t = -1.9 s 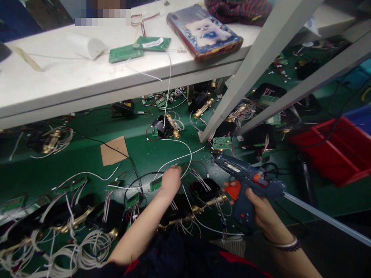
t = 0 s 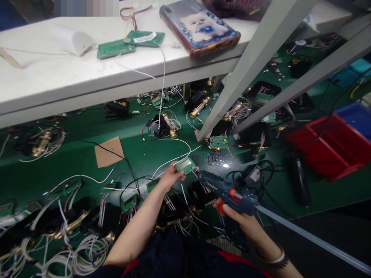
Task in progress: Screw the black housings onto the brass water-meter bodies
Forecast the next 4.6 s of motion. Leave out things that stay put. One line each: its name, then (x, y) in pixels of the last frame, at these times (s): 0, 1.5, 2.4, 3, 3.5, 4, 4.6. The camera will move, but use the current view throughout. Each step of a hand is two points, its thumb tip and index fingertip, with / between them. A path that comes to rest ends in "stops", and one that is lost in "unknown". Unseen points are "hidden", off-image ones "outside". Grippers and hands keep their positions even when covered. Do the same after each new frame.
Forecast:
blue hot glue gun: (229, 196) (227, 198) (232, 196) (269, 185) (148, 147) (129, 150) (132, 148)
brass water meter with black housing: (200, 193) (199, 194) (200, 194) (208, 189) stops
left hand: (187, 171)/(182, 162) (188, 174)/(182, 166) (188, 174)/(182, 166) (185, 197)/(186, 184) (110, 262)/(117, 242) outside (91, 253)/(97, 242)
right hand: (223, 205)/(218, 204) (221, 208)/(217, 206) (223, 205)/(221, 206) (259, 228)/(241, 194) (93, 174)/(93, 165) (112, 161)/(111, 156) (127, 218)/(131, 220)

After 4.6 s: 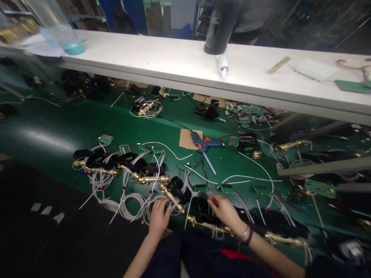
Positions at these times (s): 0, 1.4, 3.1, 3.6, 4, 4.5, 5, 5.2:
brass water meter with black housing: (206, 215) (206, 215) (206, 215) (206, 215) (206, 215) (178, 188) (113, 159) (94, 149)
brass water meter with black housing: (177, 193) (177, 193) (177, 193) (161, 169) (130, 159) (95, 145) (90, 145) (85, 141)
brass water meter with black housing: (150, 172) (150, 172) (10, 118) hidden hidden hidden (27, 122) (27, 122)
brass water meter with black housing: (121, 164) (133, 167) (25, 122) stops
brass water meter with black housing: (90, 161) (97, 166) (1, 115) stops
left hand: (168, 207)/(170, 202) (104, 168)/(91, 161) (18, 128)/(17, 124) unknown
right hand: (209, 199)/(209, 203) (131, 171)/(132, 165) (49, 138)/(51, 133) (145, 158)/(152, 158) (130, 153)/(135, 154) (166, 182)/(172, 180) (106, 156)/(109, 153) (89, 144)/(92, 142)

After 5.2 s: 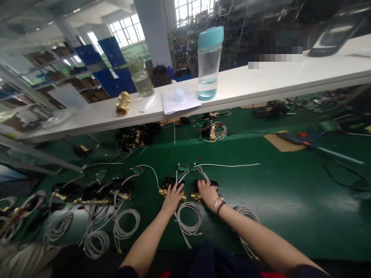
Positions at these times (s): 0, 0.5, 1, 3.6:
brass water meter with black housing: outside outside outside (315, 224)
brass water meter with black housing: outside outside outside (267, 227)
brass water meter with black housing: (206, 191) (180, 186) hidden hidden
right hand: (201, 187)/(198, 183) (208, 195)/(204, 189) outside outside/(364, 227)

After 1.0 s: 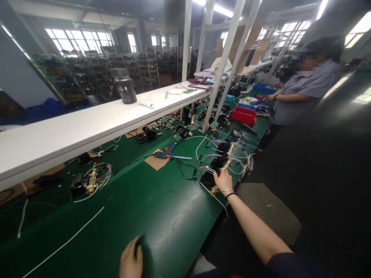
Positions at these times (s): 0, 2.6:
brass water meter with black housing: (225, 151) (195, 224)
brass water meter with black housing: (212, 179) outside
left hand: (140, 241)/(141, 233) outside
right hand: (213, 173)/(216, 170) (204, 214)/(201, 217)

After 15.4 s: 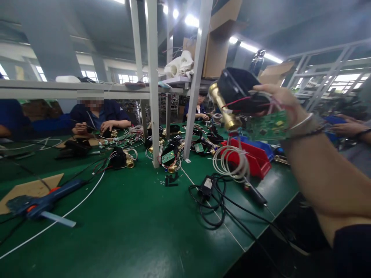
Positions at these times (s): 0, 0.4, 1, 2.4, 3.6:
brass water meter with black housing: (239, 97) (175, 162) (148, 242) outside (136, 263)
right hand: (243, 105)/(230, 111) (187, 151)/(184, 160) (157, 232)/(158, 233) (169, 243)/(162, 233) (180, 252)/(173, 261)

